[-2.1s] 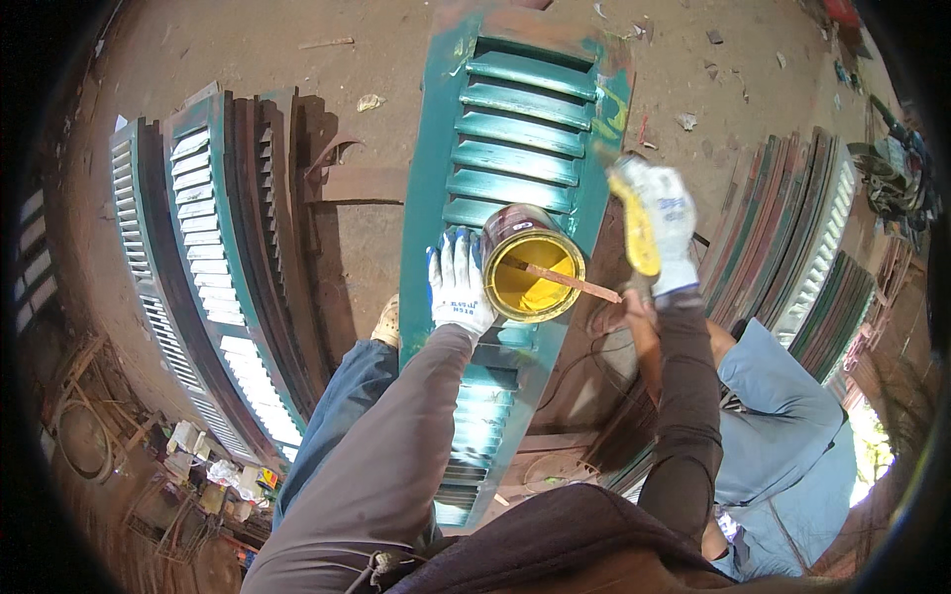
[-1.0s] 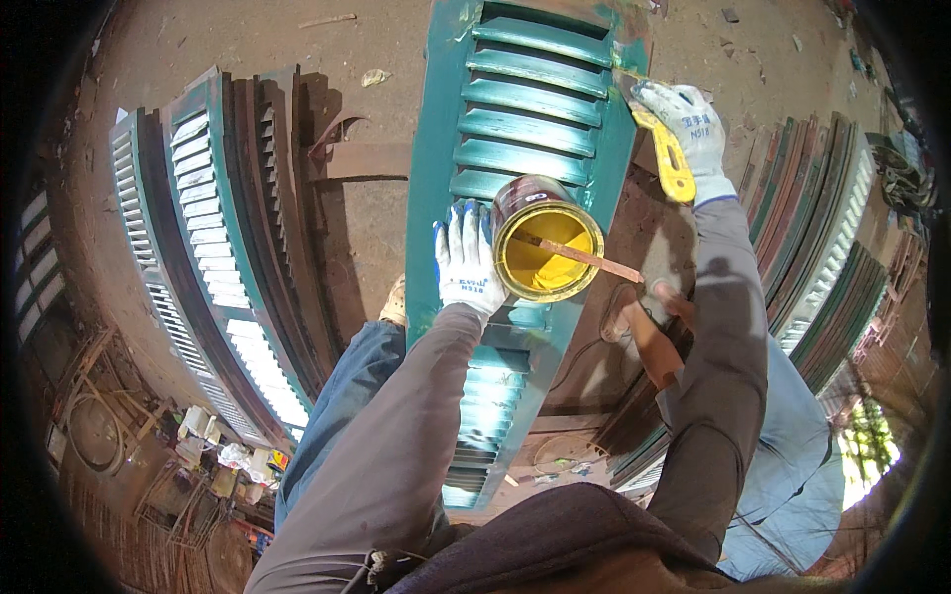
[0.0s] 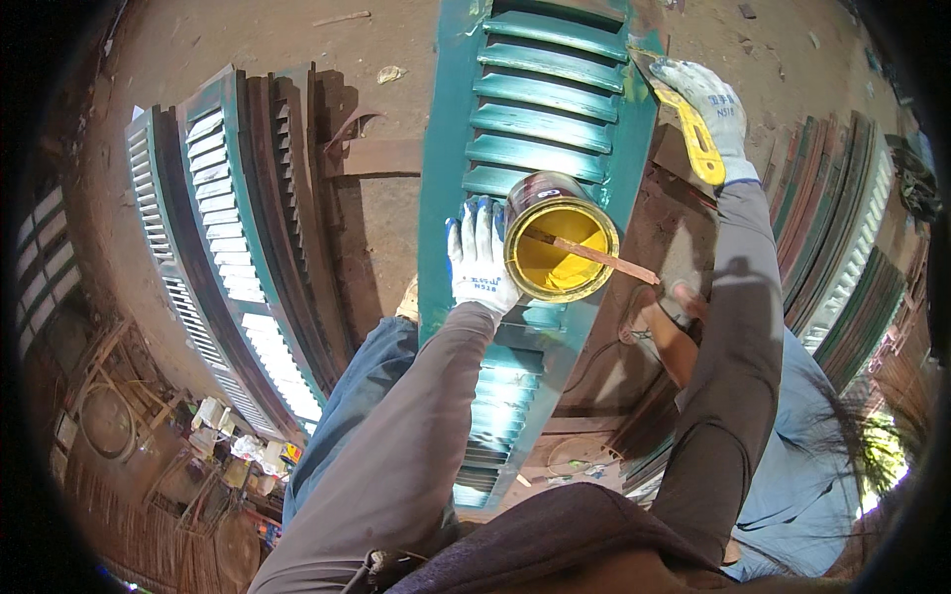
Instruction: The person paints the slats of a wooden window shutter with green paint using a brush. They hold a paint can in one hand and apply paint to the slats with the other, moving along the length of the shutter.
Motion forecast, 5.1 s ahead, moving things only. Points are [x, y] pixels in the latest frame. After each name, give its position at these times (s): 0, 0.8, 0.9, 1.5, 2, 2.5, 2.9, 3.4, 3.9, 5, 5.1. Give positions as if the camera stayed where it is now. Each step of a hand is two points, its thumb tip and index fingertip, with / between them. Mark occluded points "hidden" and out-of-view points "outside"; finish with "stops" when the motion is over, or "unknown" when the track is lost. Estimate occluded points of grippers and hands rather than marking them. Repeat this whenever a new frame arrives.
yellow-handled putty knife: [687, 119] [714, 135] [688, 130] [685, 100] [680, 143] [696, 159] [674, 166] [672, 252] [644, 49] [733, 117] [759, 126]
right hand: [677, 94]/[659, 68] [694, 124]/[685, 99] [668, 109]/[658, 83] [668, 77]/[653, 56] [667, 122]/[652, 96] [680, 132]/[665, 105] [665, 139]/[653, 119] [658, 230]/[656, 203] [664, 38]/[658, 15] [707, 109]/[702, 100] [711, 121]/[708, 97]

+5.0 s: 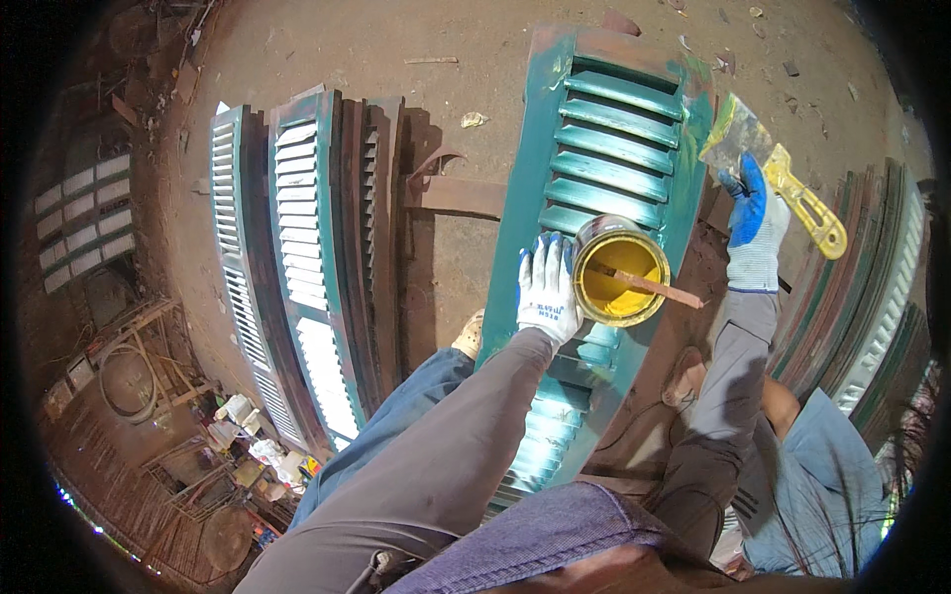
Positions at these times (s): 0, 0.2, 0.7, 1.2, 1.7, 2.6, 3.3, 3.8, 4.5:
yellow-handled putty knife: [773, 168] [792, 170] [674, 119] [525, 66] [546, 41] [521, 73] [509, 141] [442, 124] [416, 409]
left hand: [579, 292]/[564, 244] [582, 286]/[565, 240] [589, 285]/[573, 244] [558, 327]/[565, 292] [405, 310]/[412, 294] [410, 313]/[408, 303] [411, 320]/[408, 308] [404, 318]/[400, 300] [400, 289]/[406, 261]
right hand: [751, 161]/[748, 154] [752, 169]/[750, 148] [640, 106]/[639, 96] [551, 64]/[565, 49] [560, 58]/[582, 46] [522, 50]/[535, 43] [511, 145]/[539, 127] [468, 137]/[486, 123] [424, 403]/[442, 397]

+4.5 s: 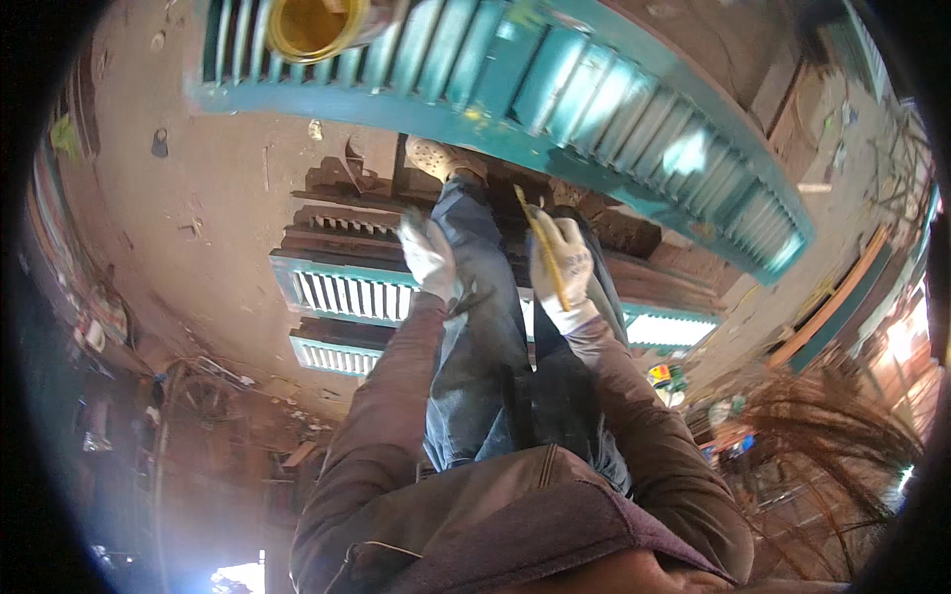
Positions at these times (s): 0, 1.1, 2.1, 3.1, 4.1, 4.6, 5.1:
yellow-handled putty knife: [541, 247] [660, 327] [655, 372] [750, 349] [801, 312] [797, 295] [800, 302]
open can of yellow paste: [327, 24] [640, 167] [746, 233] [792, 266] stops
wooden stir stick: hidden hidden hidden hidden [785, 283] [798, 311] [780, 279]
left hand: [430, 222]/[406, 210] [598, 182]/[589, 165] [739, 235]/[735, 210] [802, 266]/[804, 258] [772, 285]/[768, 275] [790, 319]/[788, 306] [777, 286]/[775, 277]
right hand: [538, 236]/[536, 212] [654, 318]/[657, 311] [659, 357]/[659, 357] [755, 342]/[748, 333] [796, 311]/[798, 298] [794, 290]/[800, 279] [796, 302]/[797, 289]

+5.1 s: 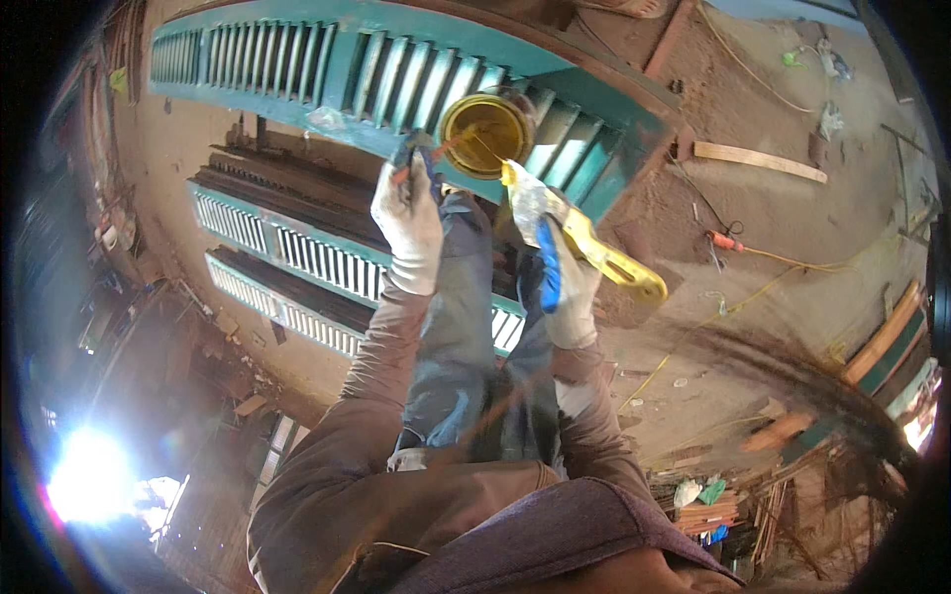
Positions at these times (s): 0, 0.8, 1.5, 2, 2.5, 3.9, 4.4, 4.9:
yellow-handled putty knife: [576, 232] [634, 239] [625, 223] [565, 300] [654, 193] [590, 286] [601, 275] [570, 286]
left hand: [418, 163]/[410, 148] [460, 228]/[436, 209] [487, 243]/[477, 231] [487, 244]/[462, 233] [487, 256]/[475, 248] [486, 253]/[474, 240] [490, 260]/[477, 249] [479, 262]/[471, 253]
right hand: [548, 224]/[555, 199] [637, 211]/[634, 193] [634, 204]/[624, 183] [574, 280]/[570, 262] [658, 182]/[654, 160] [595, 262]/[585, 243] [602, 257]/[599, 239] [572, 275]/[567, 258]

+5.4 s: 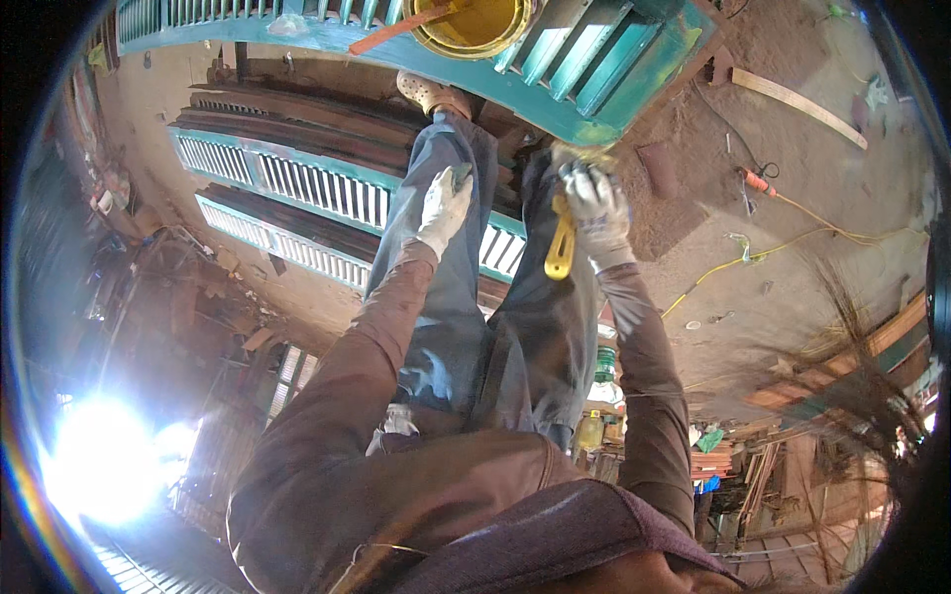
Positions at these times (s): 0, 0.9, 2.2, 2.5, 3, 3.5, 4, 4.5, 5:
yellow-handled putty knife: [563, 212] [551, 222] [457, 149] [418, 176] [360, 104] [367, 117] [353, 138] [460, 142] [495, 155]
left hand: [470, 179]/[455, 168] [442, 174]/[428, 167] [450, 197]/[443, 172] [439, 189]/[441, 172] [453, 194]/[448, 175] [445, 189]/[442, 173] [456, 204]/[454, 191] [439, 185]/[432, 173] [443, 189]/[437, 171]
right hand: [575, 195]/[570, 172] [571, 203]/[568, 177] [462, 134]/[459, 103] [433, 149]/[419, 124] [378, 82]/[362, 56] [387, 91]/[373, 69] [374, 119]/[357, 99] [478, 127]/[468, 99] [517, 139]/[514, 117]

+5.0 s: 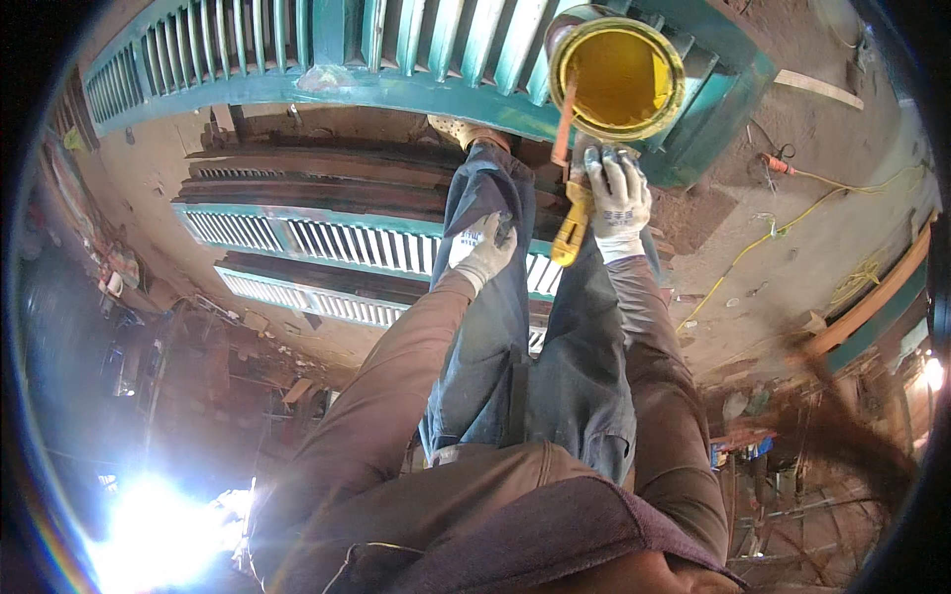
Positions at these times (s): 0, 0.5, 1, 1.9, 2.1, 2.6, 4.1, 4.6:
yellow-handled putty knife: [578, 202] [585, 234] [749, 232] [832, 285] [858, 269] [891, 157] hidden hidden
left hand: [511, 234]/[499, 215] [510, 223]/[495, 197] [469, 52]/[405, 47] [475, 56]/[387, 45] [459, 55]/[379, 47] [431, 60]/[376, 64] [649, 124]/[633, 135] [647, 118]/[630, 128]
right hand: [595, 183]/[591, 161] [593, 214]/[589, 188] [733, 229]/[739, 213] [832, 284]/[831, 264] [857, 273]/[856, 250] [887, 156]/[887, 139] unknown

